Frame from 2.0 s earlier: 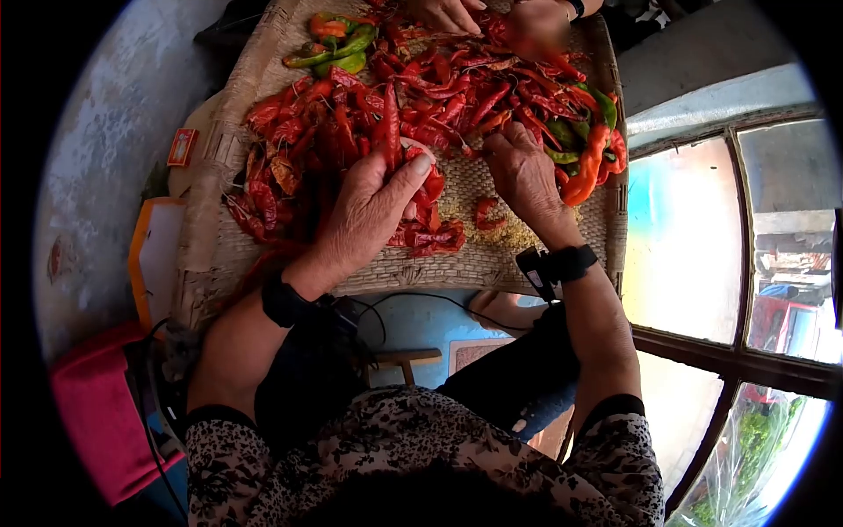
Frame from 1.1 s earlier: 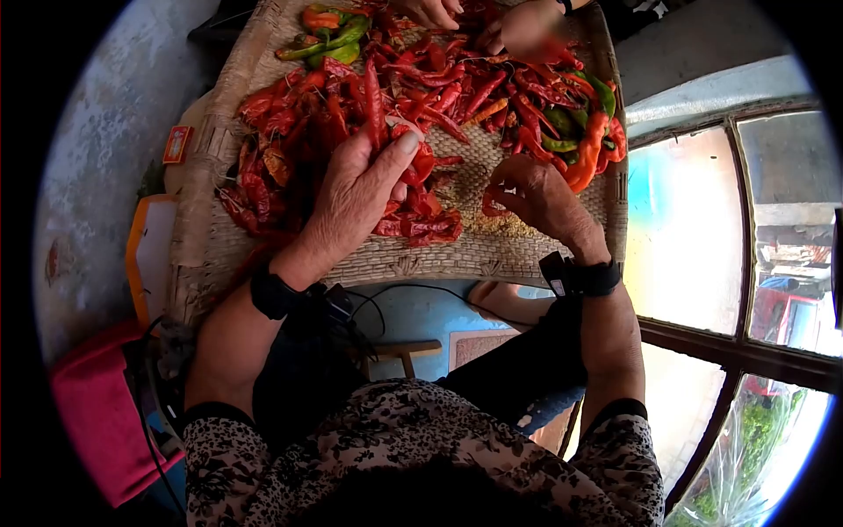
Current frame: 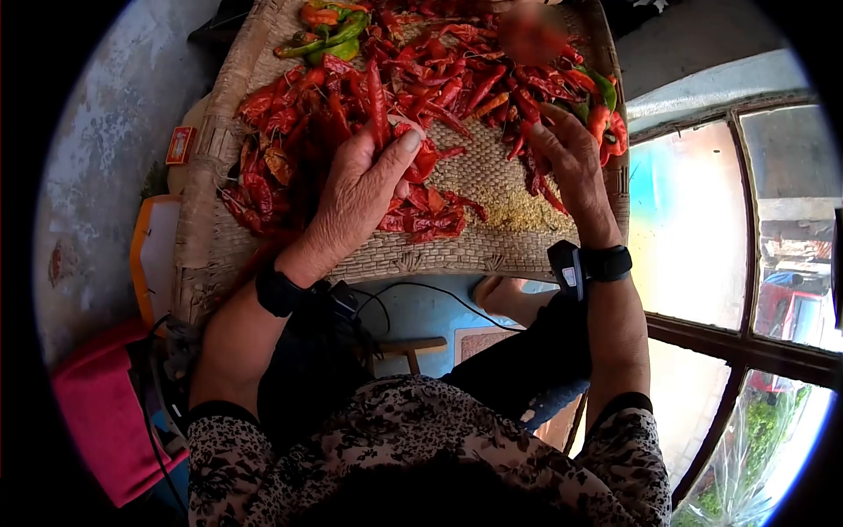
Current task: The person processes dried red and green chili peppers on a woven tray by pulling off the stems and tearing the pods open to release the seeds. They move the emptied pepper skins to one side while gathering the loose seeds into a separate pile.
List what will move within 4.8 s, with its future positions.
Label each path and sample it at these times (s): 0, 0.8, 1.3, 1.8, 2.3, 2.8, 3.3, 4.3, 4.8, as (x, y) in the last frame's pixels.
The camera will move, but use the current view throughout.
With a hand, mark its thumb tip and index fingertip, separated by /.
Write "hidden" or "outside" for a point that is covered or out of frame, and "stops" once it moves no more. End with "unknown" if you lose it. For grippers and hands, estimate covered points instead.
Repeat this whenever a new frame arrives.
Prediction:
bunch of red chili peppers: (389, 126) (391, 126) (393, 130) (395, 131) (392, 129) (394, 129) (397, 132) (443, 231) hidden
wrinkled dried red chili: hidden hidden hidden (442, 201) (466, 187) hidden hidden hidden hidden
left hand: (413, 127)/(421, 139) (422, 134)/(428, 139) (422, 134)/(427, 140) (423, 135)/(430, 141) (420, 134)/(429, 141) (420, 135)/(428, 141) (419, 137)/(426, 143) (427, 228)/(431, 216) (415, 215)/(419, 202)
right hand: (530, 130)/(527, 120) (446, 228)/(441, 199) (480, 198)/(480, 192) (465, 204)/(459, 186) (499, 186)/(497, 179) (446, 218)/(428, 196) (455, 210)/(449, 193) (406, 62)/(403, 44) (421, 125)/(409, 111)

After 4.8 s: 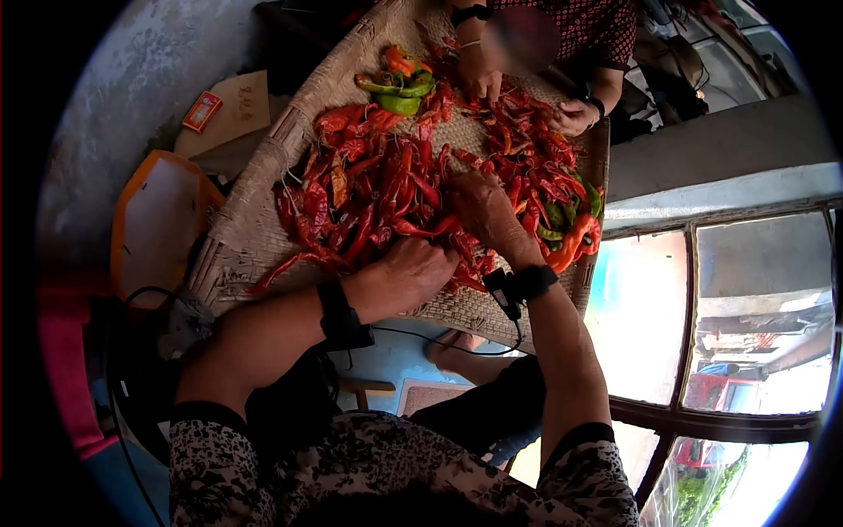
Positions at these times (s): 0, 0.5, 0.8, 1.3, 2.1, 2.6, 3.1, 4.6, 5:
broad dried red chili: hidden hidden hidden hidden (517, 273) (517, 273) (497, 280) hidden hidden
left hand: (430, 269)/(436, 259) (432, 263)/(439, 248) (440, 257)/(440, 247) (440, 267)/(439, 257) (454, 268)/(447, 257) (457, 270)/(463, 252) (446, 278)/(455, 263) (419, 250)/(432, 246) (400, 217)/(414, 208)
right hand: (455, 196)/(449, 181) (534, 215)/(519, 213) (600, 204)/(580, 197) (487, 239)/(489, 214) (563, 224)/(566, 203) (569, 232)/(566, 221) (519, 265)/(517, 257) (521, 236)/(535, 207) (460, 253)/(458, 234)

